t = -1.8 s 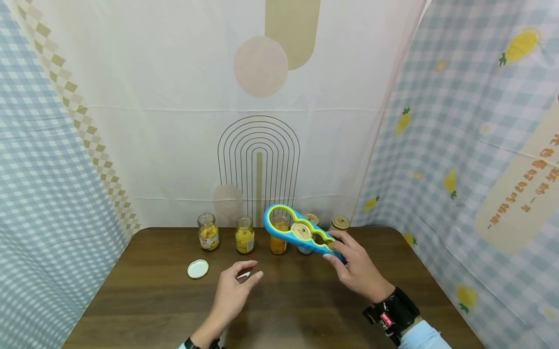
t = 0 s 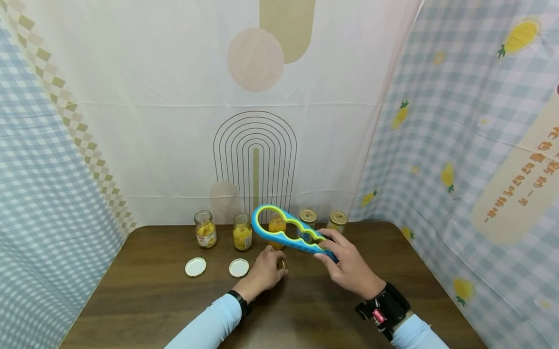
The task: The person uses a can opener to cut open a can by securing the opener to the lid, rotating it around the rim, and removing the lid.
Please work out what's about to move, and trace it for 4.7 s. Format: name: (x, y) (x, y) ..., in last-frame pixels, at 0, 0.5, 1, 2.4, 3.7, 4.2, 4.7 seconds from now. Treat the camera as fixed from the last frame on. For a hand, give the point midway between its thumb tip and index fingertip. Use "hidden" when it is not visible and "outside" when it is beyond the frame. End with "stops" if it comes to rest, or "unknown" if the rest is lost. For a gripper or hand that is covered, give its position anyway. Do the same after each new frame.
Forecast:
blue and green jar opener: (291, 231) (291, 230) hidden (319, 227) (323, 223) stops
left hand: (288, 266) (285, 276) (285, 273) (257, 268) (306, 227) (315, 226) (314, 229)

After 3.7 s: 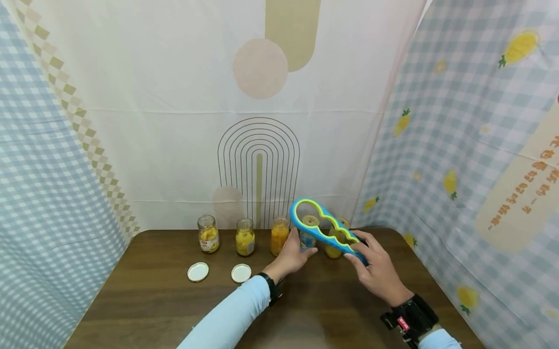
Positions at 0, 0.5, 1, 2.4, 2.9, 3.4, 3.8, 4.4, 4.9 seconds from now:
blue and green jar opener: (326, 228) (324, 227) (322, 227) (322, 223) (297, 239) (294, 247) (295, 247) (297, 252) (296, 257)
glass jar with blue label: (308, 238) (309, 237) (309, 238) (291, 263) (289, 261) (287, 264) (288, 265) (290, 275) (290, 284)
gold lid with white underside: (310, 222) (311, 221) (311, 223) (296, 250) (295, 243) (294, 247) (295, 247) (297, 251) (296, 256)
left hand: (308, 233) (317, 231) (317, 234) (299, 254) (299, 252) (297, 254) (298, 253) (301, 259) (299, 269)
right hand: (348, 253) (347, 252) (344, 252) (342, 252) (324, 264) (319, 272) (319, 275) (325, 275) (329, 274)

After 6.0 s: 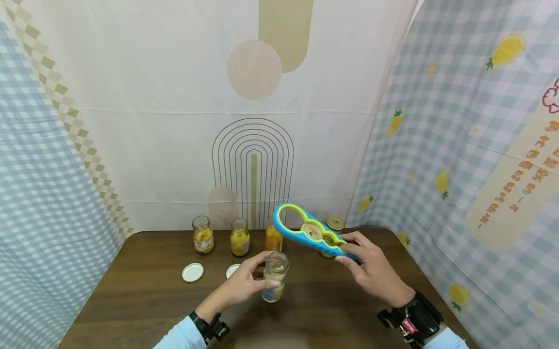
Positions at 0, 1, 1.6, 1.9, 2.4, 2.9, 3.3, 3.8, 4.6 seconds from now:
blue and green jar opener: (313, 232) (325, 228) (328, 221) (330, 221) (328, 221) (321, 223) stops
glass jar with blue label: (274, 277) (286, 261) (305, 248) (300, 246) (302, 242) (303, 241) stops
gold lid with white underside: (312, 232) (325, 227) (328, 219) (330, 220) (328, 220) (320, 222) (320, 221) (321, 221) (323, 225)
left hand: (283, 266) (293, 251) (312, 238) (309, 236) (310, 232) (312, 228) (312, 228) (305, 231) (266, 279)
right hand: (337, 256) (347, 253) (349, 248) (350, 248) (348, 248) (340, 249) stops

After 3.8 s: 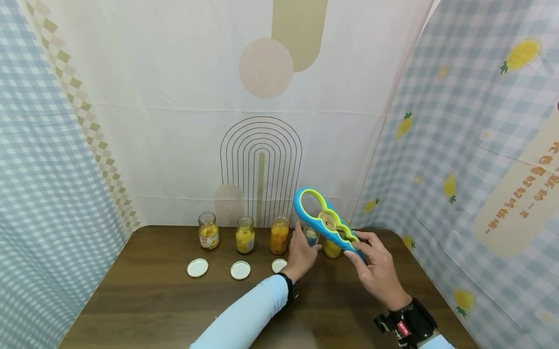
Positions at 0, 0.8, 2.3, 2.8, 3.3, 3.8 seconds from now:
blue and green jar opener: (328, 222) (330, 225) (302, 253) (300, 252) (307, 242) (341, 229)
gold lid with white underside: (328, 221) (330, 225) (301, 253) (300, 252) (290, 258) (255, 270)
left hand: (310, 231) (271, 278) (296, 239) (298, 240) (290, 243) (262, 263)
right hand: (347, 250) (349, 253) (327, 275) (326, 277) (333, 268) (360, 255)

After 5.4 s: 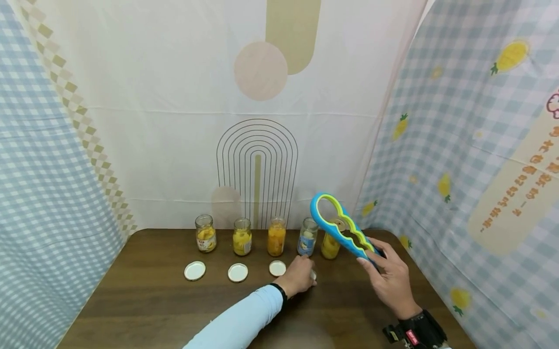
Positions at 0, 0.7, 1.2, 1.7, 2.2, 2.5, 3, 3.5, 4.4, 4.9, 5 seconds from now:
blue and green jar opener: (343, 227) (343, 228) (340, 225) (351, 222) (362, 224) (361, 226) (363, 226) (364, 225) (368, 224) stops
left hand: (318, 276) (317, 273) (318, 268) (297, 282) (273, 294) (277, 296) (296, 280) (329, 257) (335, 236) (338, 238) (339, 239)
right hand: (362, 255) (361, 256) (359, 253) (367, 250) (381, 254) (380, 257) (381, 256) (381, 256) stops

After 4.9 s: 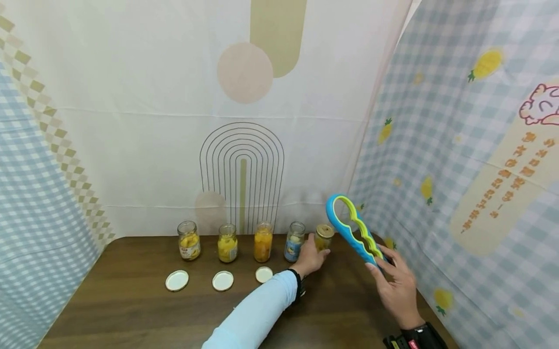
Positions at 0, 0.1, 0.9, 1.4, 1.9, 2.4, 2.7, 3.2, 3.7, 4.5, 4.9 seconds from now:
blue and green jar opener: (354, 229) (355, 229) (347, 227) (341, 229) (319, 235) (291, 252) (285, 257) (285, 262) (286, 264) (279, 287) (281, 280)
glass jar of yellow fruit: (321, 241) (323, 244) (299, 278) (283, 290) (282, 280) (276, 276) (274, 277) (274, 281) (274, 285) (273, 318) (272, 314)
gold lid with white underside: (325, 231) (328, 234) (303, 262) (290, 274) (288, 266) (284, 258) (284, 257) (285, 262) (286, 264) (279, 288) (281, 280)
left hand: (325, 242) (326, 243) (304, 273) (290, 283) (287, 276) (282, 269) (281, 269) (282, 269) (284, 273) (278, 301) (277, 299)
right hand: (371, 261) (371, 262) (365, 258) (359, 259) (339, 263) (317, 278) (311, 285) (311, 292) (314, 292) (317, 303) (317, 295)

